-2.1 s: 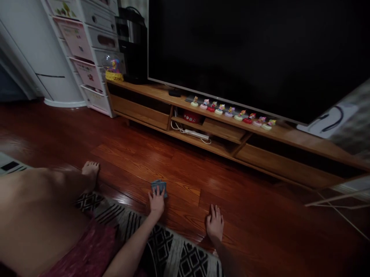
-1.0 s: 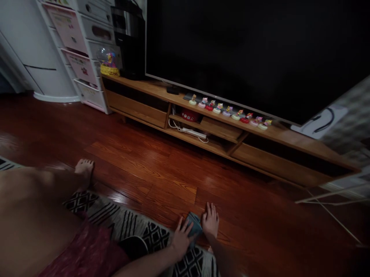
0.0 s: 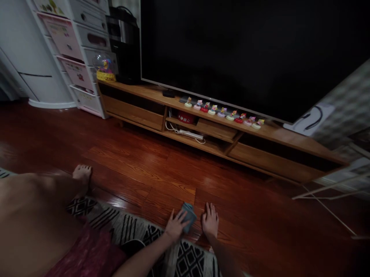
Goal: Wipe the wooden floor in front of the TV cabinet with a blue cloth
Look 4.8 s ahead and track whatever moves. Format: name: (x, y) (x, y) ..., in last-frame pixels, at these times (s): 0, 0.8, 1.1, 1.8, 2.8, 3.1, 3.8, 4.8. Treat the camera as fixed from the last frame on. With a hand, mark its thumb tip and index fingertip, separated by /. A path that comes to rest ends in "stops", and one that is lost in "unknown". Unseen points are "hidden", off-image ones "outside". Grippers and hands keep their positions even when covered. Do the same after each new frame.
blue cloth: (188, 216) (165, 196) (185, 199) (205, 210) (192, 224) (214, 218) (202, 212) (193, 228)
left hand: (182, 230)/(190, 222) (156, 216)/(157, 197) (159, 227)/(163, 206) (163, 241)/(169, 220) stops
right hand: (205, 214)/(206, 204) (161, 216)/(158, 199) (180, 210)/(179, 199) (199, 217)/(201, 205) (189, 238)/(187, 218) (207, 222)/(209, 211) (197, 217)/(197, 206) (190, 247)/(187, 226)

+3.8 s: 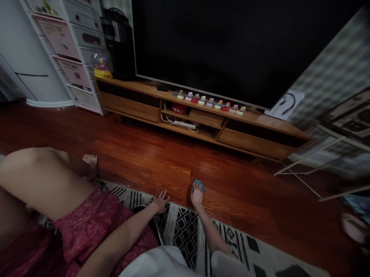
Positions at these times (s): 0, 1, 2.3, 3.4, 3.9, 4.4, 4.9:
blue cloth: (198, 188) (190, 201) (181, 190) (205, 185) (186, 197) (192, 194) (210, 187)
right hand: (193, 192)/(193, 184) (188, 215)/(185, 200) (176, 197)/(175, 188) (199, 189)/(201, 182) (182, 208)/(180, 195) (188, 201)/(187, 191) (205, 189)/(206, 184)

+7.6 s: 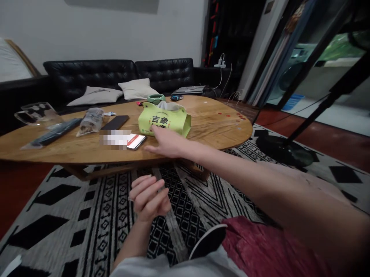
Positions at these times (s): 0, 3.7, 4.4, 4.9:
white tissue: (167, 105) hidden outside outside

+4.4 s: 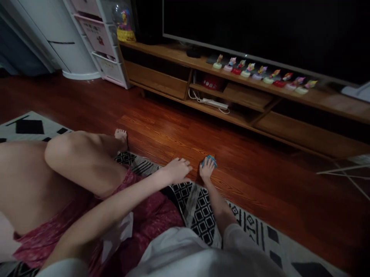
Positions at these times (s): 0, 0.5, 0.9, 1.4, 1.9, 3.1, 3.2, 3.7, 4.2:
blue cloth: (210, 162) (230, 172) (213, 160) (242, 170) (213, 171) (256, 197) (238, 179) (218, 166) (232, 175)
left hand: (192, 180)/(191, 172) (189, 188)/(195, 176) (188, 195)/(190, 173) (187, 198)/(191, 173) (188, 196)/(190, 173) (186, 194)/(189, 176) (185, 194)/(189, 175) (187, 194)/(189, 175) (186, 188)/(190, 176)
right hand: (201, 163)/(205, 158) (227, 179)/(229, 173) (204, 164)/(206, 158) (234, 165)/(238, 161) (206, 176)/(205, 168) (247, 189)/(255, 187) (229, 175)/(235, 171) (213, 172)/(212, 165) (222, 173)/(228, 168)

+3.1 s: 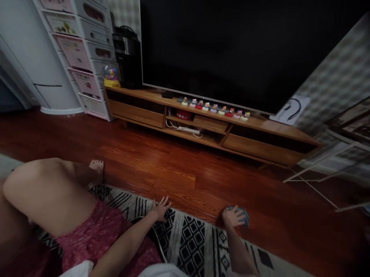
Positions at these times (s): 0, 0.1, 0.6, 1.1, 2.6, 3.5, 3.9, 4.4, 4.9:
blue cloth: (239, 216) (220, 199) (199, 187) (213, 196) (141, 157) (150, 154) (151, 165) (181, 186) (148, 178)
left hand: (168, 227)/(172, 203) (168, 227)/(172, 203) (169, 226)/(172, 203) (168, 219)/(172, 204) (148, 159)/(145, 154) (154, 159)/(155, 155) (156, 171)/(158, 164) (180, 199)/(186, 192) (152, 185)/(154, 178)
right hand: (230, 208)/(236, 205) (211, 196)/(216, 190) (196, 195)/(194, 187) (204, 195)/(209, 189) (210, 205)/(213, 194) (210, 205)/(212, 194) (210, 205)/(212, 194) stops

